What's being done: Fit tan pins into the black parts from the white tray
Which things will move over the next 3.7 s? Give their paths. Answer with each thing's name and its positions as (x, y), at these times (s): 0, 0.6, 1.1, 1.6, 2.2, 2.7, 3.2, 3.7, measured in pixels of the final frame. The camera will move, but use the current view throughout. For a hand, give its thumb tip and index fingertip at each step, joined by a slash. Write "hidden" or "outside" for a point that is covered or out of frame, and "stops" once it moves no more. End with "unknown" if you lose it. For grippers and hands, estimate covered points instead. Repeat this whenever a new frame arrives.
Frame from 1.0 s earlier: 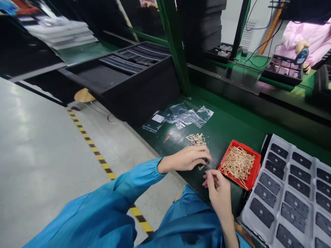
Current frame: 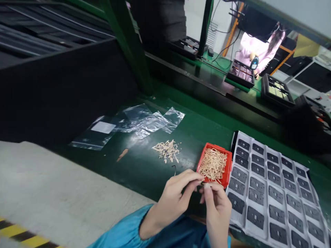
black plastic plate: (236, 203) (233, 201) (230, 199) (227, 202) (225, 206) (221, 209) (204, 192) (210, 198)
thin tan pin: (203, 184) (303, 236) (245, 212) (243, 213) (241, 213) (241, 217) hidden hidden
left hand: (194, 180)/(203, 179) (246, 208)/(249, 208) (246, 206)/(246, 202) (241, 208)/(244, 204) (239, 212)/(242, 203) (235, 200)/(238, 211) (209, 191)/(216, 191) (217, 191)/(220, 199)
right hand: (206, 188)/(203, 188) outside/(301, 246) (247, 221)/(243, 212) (245, 224)/(242, 213) (244, 224)/(239, 214) (244, 229)/(239, 216) (234, 215)/(243, 199) (245, 216)/(253, 207)

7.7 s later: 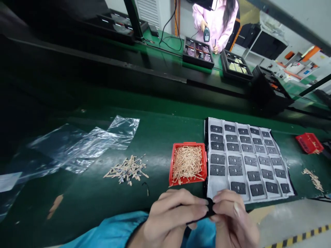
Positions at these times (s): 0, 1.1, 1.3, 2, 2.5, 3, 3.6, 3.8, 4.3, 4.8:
black plastic plate: hidden (206, 107) (206, 105) (195, 104) stops
thin tan pin: hidden hidden hidden hidden (169, 197) (168, 194) (178, 188) (182, 186) (179, 179) (183, 184)
left hand: (192, 210)/(206, 213) (134, 192)/(141, 192) (135, 189)/(137, 196) (156, 211)/(173, 200) (159, 197)/(170, 192) (159, 202)/(171, 187) (138, 173)/(145, 175) (164, 186)/(177, 187) (178, 181)/(184, 173) (182, 188)/(187, 184)

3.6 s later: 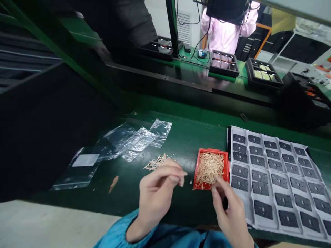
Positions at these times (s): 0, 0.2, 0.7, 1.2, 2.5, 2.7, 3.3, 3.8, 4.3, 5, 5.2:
black plastic plate: (239, 183) (239, 183) (239, 183) (241, 188) (229, 220) (229, 218) (226, 222) (225, 219) (223, 217) (219, 209) (218, 208)
thin tan pin: (207, 194) (210, 193) (206, 185) (210, 191) hidden hidden hidden hidden hidden hidden hidden
left hand: (179, 173)/(185, 176) (196, 190)/(209, 193) (205, 187)/(211, 181) (208, 195)/(214, 193) (230, 210)/(232, 217) (229, 208)/(229, 212) outside/(239, 217) (236, 222)/(232, 196) (238, 222)/(235, 211) (225, 196)/(226, 210) (223, 195)/(224, 206)
right hand: (214, 196)/(212, 183) (214, 200)/(211, 187) (247, 187)/(246, 184) (241, 186)/(241, 177) (244, 230)/(232, 227) (244, 231)/(233, 230) (240, 206)/(234, 201) (243, 223)/(239, 217) (242, 219)/(241, 217) (237, 217)/(228, 213) (237, 213)/(229, 208)

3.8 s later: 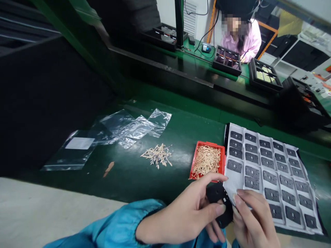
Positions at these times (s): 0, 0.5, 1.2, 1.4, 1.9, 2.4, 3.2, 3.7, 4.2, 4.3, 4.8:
black plastic plate: (220, 204) (217, 201) (214, 195) (214, 193) (218, 183) (219, 181) (219, 185) (226, 184) (226, 183) (227, 182) (226, 188)
left hand: (231, 205)/(227, 185) (233, 205)/(229, 197) (223, 182)/(222, 196) (221, 180)/(220, 192) (217, 171)/(216, 183) (211, 176)/(219, 178) (206, 192)/(220, 183) (211, 188)/(225, 182) (223, 176)/(222, 184) (224, 175)/(223, 184) (225, 182)/(229, 183)
right hand: (236, 208)/(233, 201) (235, 205)/(237, 200) (231, 203)/(223, 199) (230, 200)/(224, 194) (226, 195)/(227, 186) (224, 194)/(226, 195) (228, 194)/(234, 179) (226, 182)/(224, 178) (229, 180)/(228, 180) (230, 179)/(228, 180) (228, 187)/(232, 185)

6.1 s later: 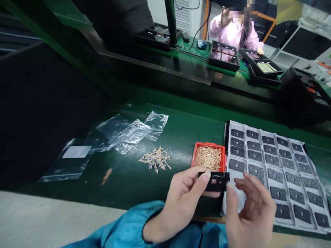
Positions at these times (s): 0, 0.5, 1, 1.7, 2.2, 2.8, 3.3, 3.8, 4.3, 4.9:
black plastic plate: (214, 182) (220, 196) (232, 220) outside hidden (227, 107) (216, 105) stops
thin tan pin: hidden hidden hidden hidden hidden hidden (171, 166) (171, 184) (159, 184) (155, 183)
left hand: (215, 172)/(221, 177) (217, 183)/(222, 192) (215, 207)/(234, 202) (230, 232)/(249, 244) (222, 229)/(249, 231) (154, 172)/(161, 173) (165, 158)/(168, 166) (157, 180)/(168, 183) (148, 186)/(153, 187) (151, 180)/(156, 174)
right hand: (230, 187)/(246, 179) (235, 183)/(240, 174) (237, 202)/(245, 195) (248, 220)/(246, 223) (239, 215)/(250, 225) (234, 103)/(237, 103) (232, 122)/(234, 121) (179, 180)/(174, 191) (163, 180)/(159, 193) (157, 184)/(156, 188)

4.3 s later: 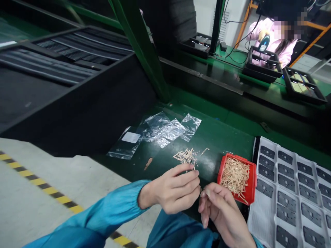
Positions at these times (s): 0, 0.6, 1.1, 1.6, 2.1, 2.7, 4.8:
black plastic plate: (265, 188) (265, 188) (265, 188) (265, 188) (281, 210) (264, 213) (257, 212)
thin tan pin: (202, 191) (196, 188) (241, 208) (293, 232) (288, 228) (280, 222) hidden
left hand: (196, 191)/(196, 192) (196, 186)/(198, 180) (170, 158)/(175, 161) (262, 218)/(272, 204) (290, 209)/(296, 211) (285, 220)/(285, 223) (281, 211)/(271, 219)
right hand: (208, 190)/(201, 199) (197, 189)/(194, 192) (227, 202)/(234, 188) (297, 238)/(287, 235) unknown

